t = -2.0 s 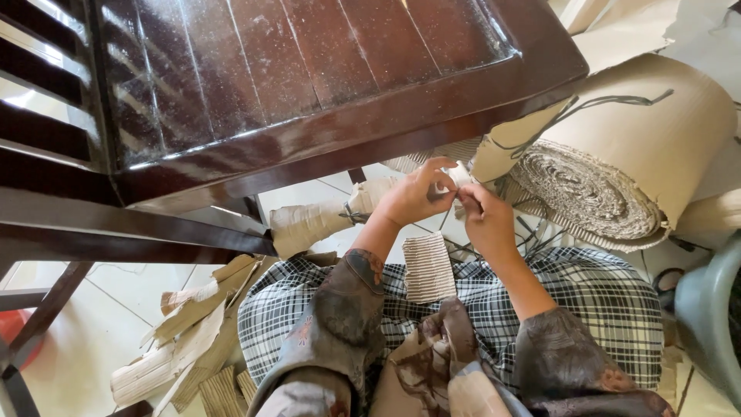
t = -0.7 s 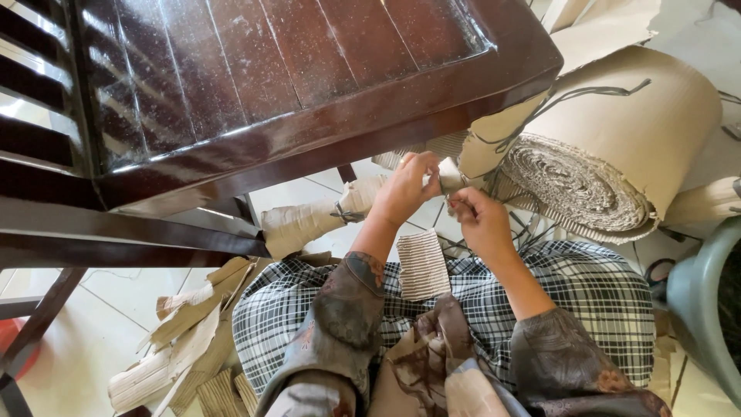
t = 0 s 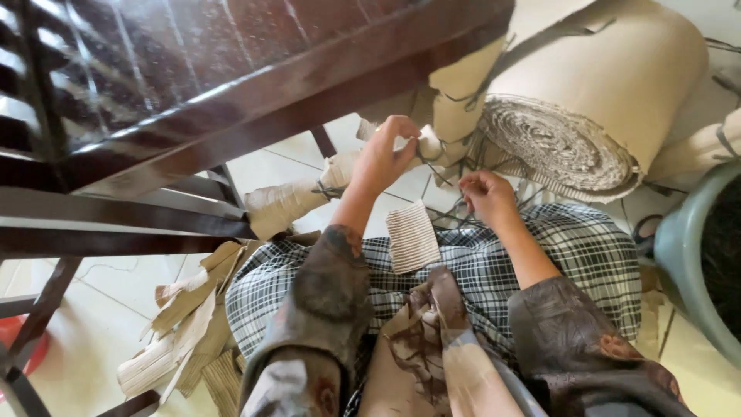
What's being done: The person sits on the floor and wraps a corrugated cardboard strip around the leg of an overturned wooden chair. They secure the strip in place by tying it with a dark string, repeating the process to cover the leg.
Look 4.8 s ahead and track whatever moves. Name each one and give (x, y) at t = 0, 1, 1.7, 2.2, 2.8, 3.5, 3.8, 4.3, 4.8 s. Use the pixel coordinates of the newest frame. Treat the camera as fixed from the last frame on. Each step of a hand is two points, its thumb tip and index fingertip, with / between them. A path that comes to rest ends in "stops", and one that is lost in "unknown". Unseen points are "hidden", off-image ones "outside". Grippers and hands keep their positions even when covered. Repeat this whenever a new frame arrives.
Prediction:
dark string: (438, 169) (422, 154) stops
dark string: hidden (464, 212) (458, 224) (350, 200) (284, 216) (283, 220) (282, 220) (281, 225) (276, 220)
left hand: (412, 141)/(413, 131) (415, 266)/(429, 259) (424, 260)/(428, 246) (339, 249)/(349, 239) (291, 229)/(294, 221) (294, 232)/(290, 226) (294, 232)/(299, 231) (287, 241)/(291, 239) (285, 241)/(280, 240)
right hand: (466, 187)/(461, 185) (462, 213)/(474, 208) (483, 231)/(485, 219) (338, 222)/(344, 214) (258, 197)/(266, 195) (247, 192)/(281, 199) (255, 202)/(264, 200) (288, 214)/(259, 203) (292, 227)/(267, 216)

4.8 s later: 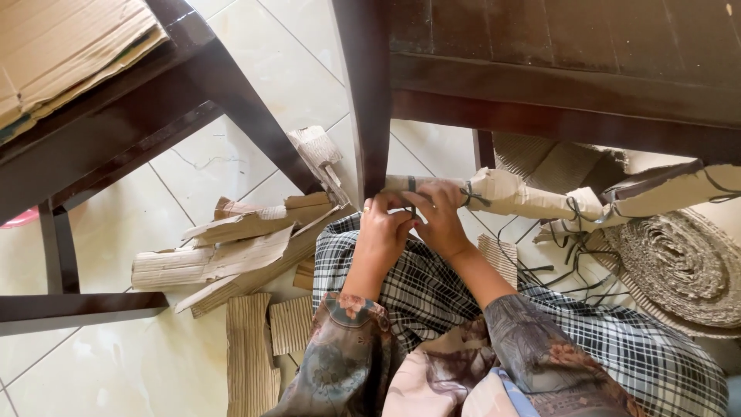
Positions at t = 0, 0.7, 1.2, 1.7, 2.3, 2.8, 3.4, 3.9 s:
dark string: (411, 199) (413, 202) (429, 197) (423, 190) (415, 189) (415, 193) (402, 192) (409, 191)
left hand: (418, 223)/(411, 220) (405, 207)/(420, 202) (415, 193)/(411, 179) (417, 193)/(422, 182) (414, 196)/(409, 185) (417, 199)/(407, 188) (388, 188)/(393, 198) (384, 186)/(391, 199)
right hand: (411, 212)/(404, 191) (421, 196)/(416, 191) (420, 188)/(423, 187) (424, 182)/(425, 182) (417, 186)/(416, 186) (422, 202)/(412, 199) (424, 210)/(415, 210) (456, 213)/(440, 214)

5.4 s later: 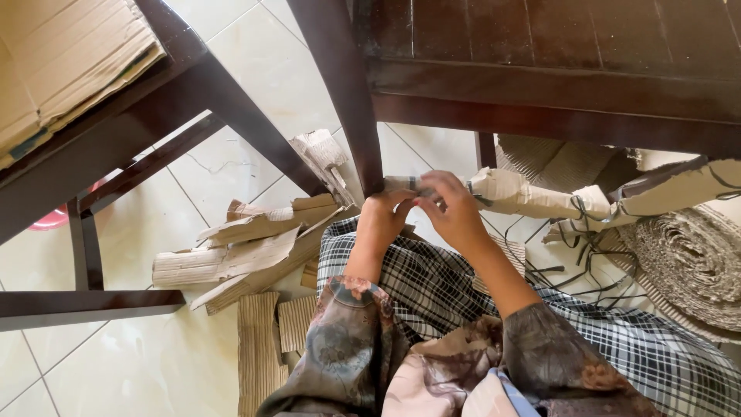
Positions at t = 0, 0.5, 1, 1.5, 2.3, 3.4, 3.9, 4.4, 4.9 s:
dark string: hidden hidden hidden hidden hidden hidden (540, 269) (516, 259) (520, 289)
left hand: (414, 200)/(419, 196) (411, 201)/(407, 180) (407, 198)/(405, 174) (410, 194)/(406, 190) (410, 205)/(397, 170) (397, 204)/(385, 201) (473, 265)/(479, 248) (478, 290)/(485, 283) (507, 297)/(514, 286)
right hand: (414, 198)/(418, 185) (414, 194)/(419, 191) (417, 192)/(418, 190) (418, 197)/(413, 193) (419, 199)/(414, 197) (432, 175)/(434, 161) (542, 301)/(538, 290) (519, 285)/(521, 279) (537, 296)/(527, 289)

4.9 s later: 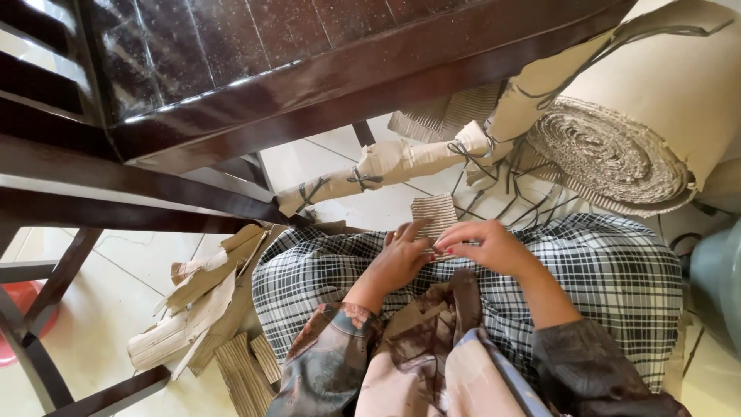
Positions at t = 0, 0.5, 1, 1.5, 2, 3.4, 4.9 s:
dark wooden chair: (318, 75) (318, 75) (318, 75) (324, 51) (343, 52) (336, 52) (399, 10)
dark string: (438, 248) (426, 233) (412, 225) (346, 202) hidden (329, 226) (370, 221)
left hand: (432, 259)/(436, 246) (432, 247)/(432, 260) (407, 237)/(407, 237) (340, 199)/(312, 175) (354, 185)/(334, 175) (338, 227)/(314, 228) (374, 216)/(348, 198)
right hand: (450, 251)/(439, 248) (440, 253)/(443, 222) (463, 216)/(464, 188) (398, 183)/(411, 151) (403, 175)/(416, 145) (356, 209)/(349, 190) (459, 134)/(514, 86)

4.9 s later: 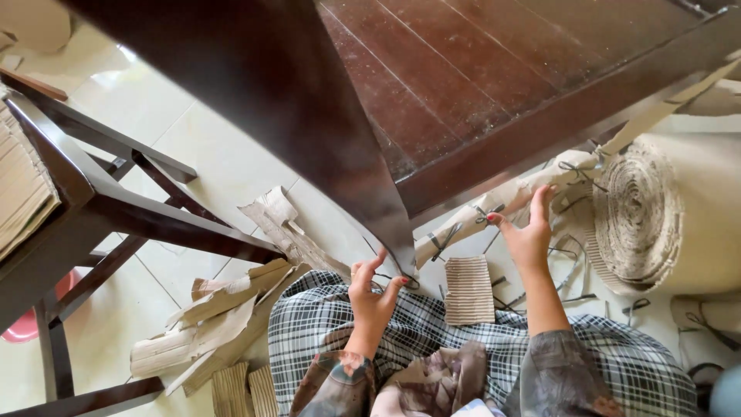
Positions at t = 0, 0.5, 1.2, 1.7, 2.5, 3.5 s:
dark wooden chair: (463, 116) (446, 114) (442, 87) (450, 108) stops
dark string: (399, 279) (396, 285) (421, 269) (426, 281) (502, 293) (563, 267)
left hand: (405, 275)/(384, 254) (407, 283)/(389, 271) (433, 267)/(411, 265) (426, 284)/(419, 273) (488, 323)/(495, 314) (561, 275)/(560, 258)
right hand: (493, 218)/(548, 187) (450, 251)/(509, 216) (472, 228)/(519, 186) (464, 289)/(468, 267) (523, 297)/(516, 292) (536, 228)/(562, 201)

